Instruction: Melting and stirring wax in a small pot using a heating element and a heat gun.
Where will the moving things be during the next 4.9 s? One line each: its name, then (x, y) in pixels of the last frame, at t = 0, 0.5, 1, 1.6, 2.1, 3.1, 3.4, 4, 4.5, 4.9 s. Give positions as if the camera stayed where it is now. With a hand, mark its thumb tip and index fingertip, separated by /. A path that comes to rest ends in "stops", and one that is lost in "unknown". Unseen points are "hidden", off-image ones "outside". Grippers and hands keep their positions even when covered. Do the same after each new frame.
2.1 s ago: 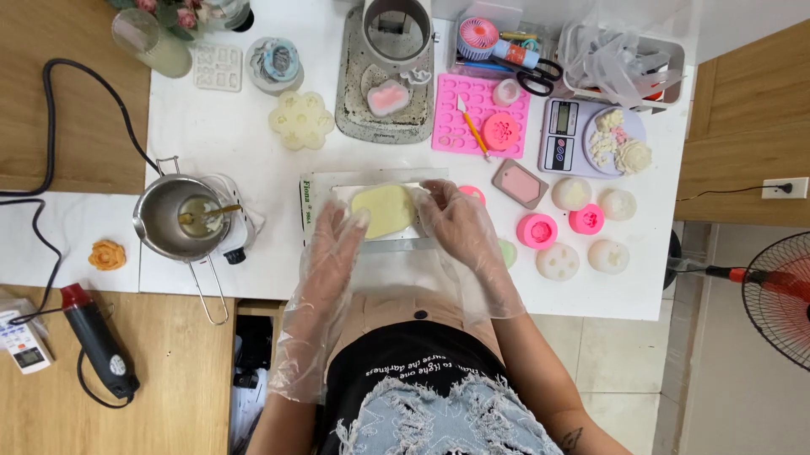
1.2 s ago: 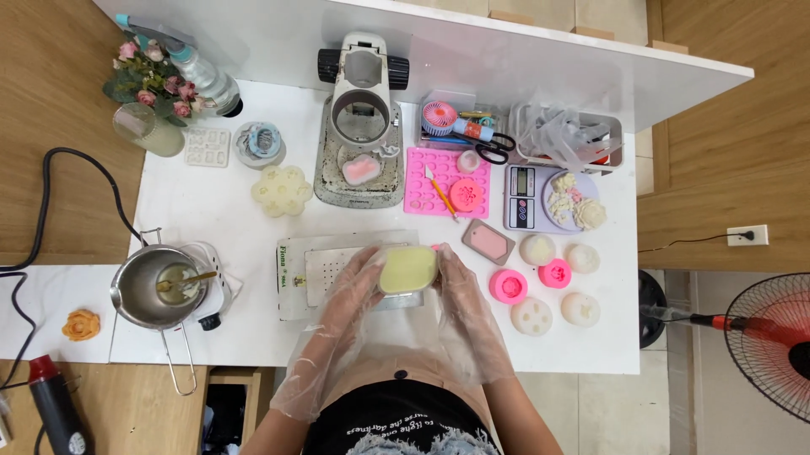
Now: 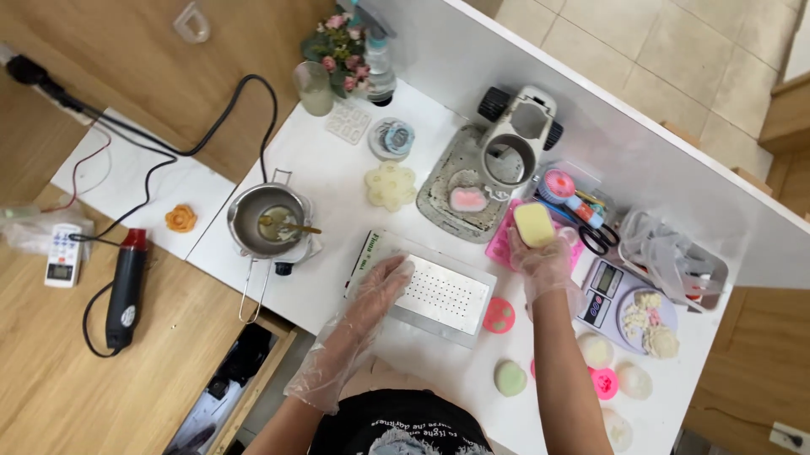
pale yellow wax-filled mold: (534, 224) (513, 229) stops
small steel melting pot: (268, 220) (268, 220) (268, 220) (268, 220) (243, 215) (258, 213) (255, 213) (250, 215) (244, 213) (226, 211)
gold stirring spoon: (290, 226) (290, 226) (290, 226) (251, 215) (228, 221) (205, 234) (193, 236) (189, 219) (177, 225) (211, 224)
left hand: (410, 270)/(407, 260) (331, 240)/(335, 222) (167, 233)/(152, 218) (216, 281)/(198, 270) (226, 272)/(210, 261) (237, 273)/(241, 288) (235, 272)/(238, 291) (229, 274)/(238, 284) (225, 272)/(231, 289) (203, 264)/(207, 292)
right hand: (565, 228)/(540, 211) (545, 237)/(542, 238) (271, 238)/(299, 213) (257, 217)/(270, 212) (213, 202)/(219, 201) (199, 229)/(217, 245) (184, 239)/(200, 251) (180, 219)/(197, 219) (183, 245)/(172, 231) (217, 248)/(241, 228)

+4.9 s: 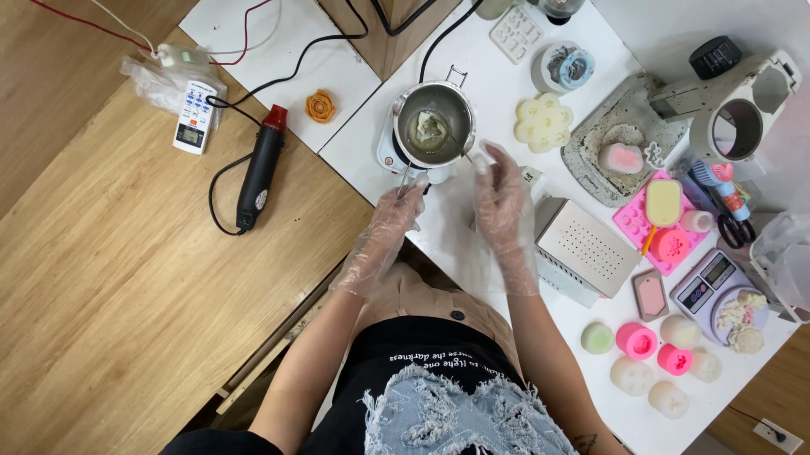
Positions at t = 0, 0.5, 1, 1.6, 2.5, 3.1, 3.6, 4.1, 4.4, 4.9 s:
gold stirring spoon: (451, 139) (450, 144) (450, 144) (450, 144) (450, 144) (432, 124) (436, 136) (445, 122) (449, 145) (448, 141)
right hand: (474, 170)/(486, 151) (426, 185)/(408, 190) (415, 185)/(406, 191) (417, 187)/(408, 191) (478, 184)/(451, 188) (447, 121)/(455, 114) (465, 112)/(457, 133) (468, 107)/(465, 115) stops

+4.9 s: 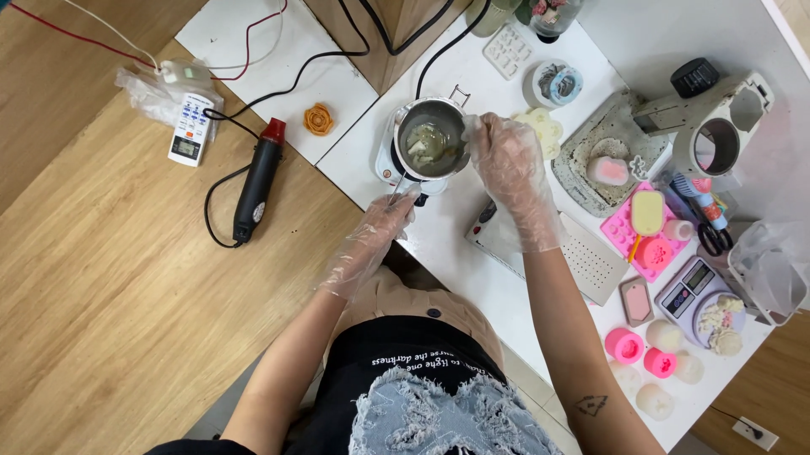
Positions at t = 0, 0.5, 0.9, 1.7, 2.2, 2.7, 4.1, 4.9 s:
gold stirring spoon: (449, 152) (434, 148) (432, 134) (439, 134) (438, 131) (441, 144) (445, 126) (441, 138)
right hand: (469, 119)/(466, 130) (452, 126)/(453, 144) (454, 124)/(450, 135) (456, 118)/(454, 126) (459, 118)/(450, 133) (461, 123)/(457, 139) (460, 115)/(464, 117) (462, 113)/(455, 122)

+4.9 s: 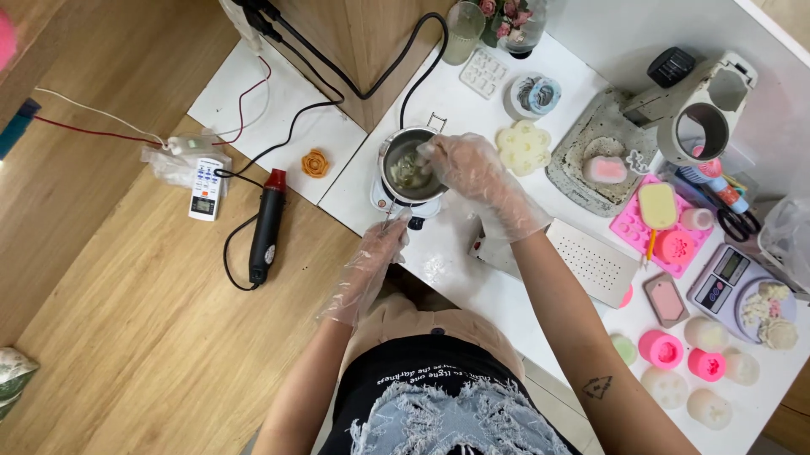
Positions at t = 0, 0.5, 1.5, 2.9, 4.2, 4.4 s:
gold stirring spoon: (419, 164) (429, 148) (420, 163) (431, 152) (410, 149) (423, 145)
left hand: (406, 220)/(401, 243) (411, 216)/(404, 243) (413, 212)/(404, 243) (404, 212)/(399, 236) (398, 214)/(403, 217) (392, 212)/(395, 218)
right hand: (429, 140)/(428, 148) (440, 133)/(441, 141) (432, 132)/(433, 142) (444, 132)/(448, 142) (419, 127)/(426, 138) (441, 131)/(443, 139)

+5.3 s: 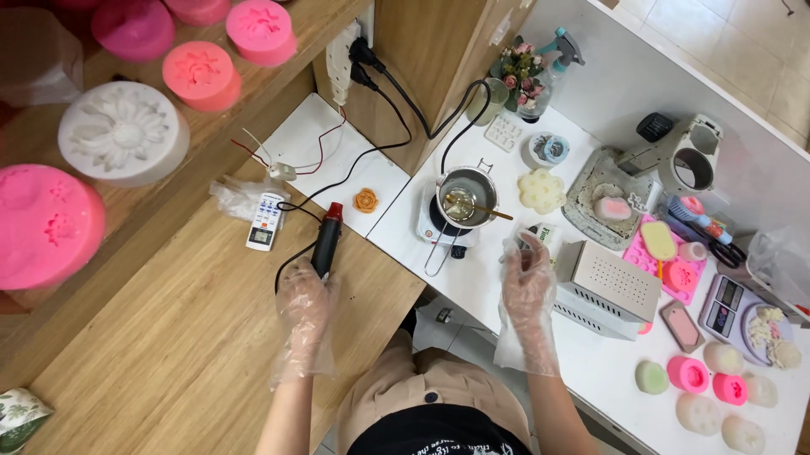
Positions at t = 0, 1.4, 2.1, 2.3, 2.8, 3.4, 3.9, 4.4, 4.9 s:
gold stirring spoon: (485, 210) (485, 210) (485, 210) (485, 210) (485, 210) (465, 210) (465, 216) stops
black heat gun with red nozzle: (325, 246) (354, 255) (443, 221) (461, 238) (592, 263) (562, 276) (543, 264) (550, 256) (546, 253)
left hand: (337, 272)/(305, 267) (364, 230)/(369, 252) (484, 212)/(485, 210) (546, 248)/(519, 215) (502, 264)/(496, 244) (481, 238)/(481, 237) (462, 241)/(451, 239) (466, 244)/(431, 206) (473, 256)/(433, 216)
right hand: (507, 247)/(522, 238) (424, 278)/(425, 231) (486, 310)/(519, 242) (578, 257)/(543, 228) (682, 283)/(647, 270) (637, 285)/(606, 280) (611, 263)/(584, 265) (616, 253)/(585, 252) (615, 250)/(588, 249)

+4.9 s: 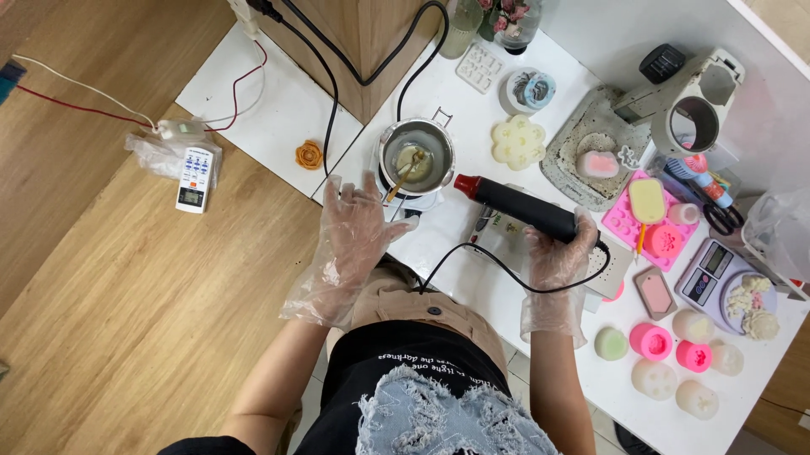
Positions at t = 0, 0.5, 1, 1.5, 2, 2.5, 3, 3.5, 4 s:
left hand: (412, 223)/(364, 176) (405, 226)/(362, 180) (351, 219)/(348, 198) (342, 248)/(354, 222) (370, 195)/(380, 212) (393, 204)/(397, 237) (396, 212)/(400, 249) (397, 223)/(397, 265) (396, 221)/(400, 262)

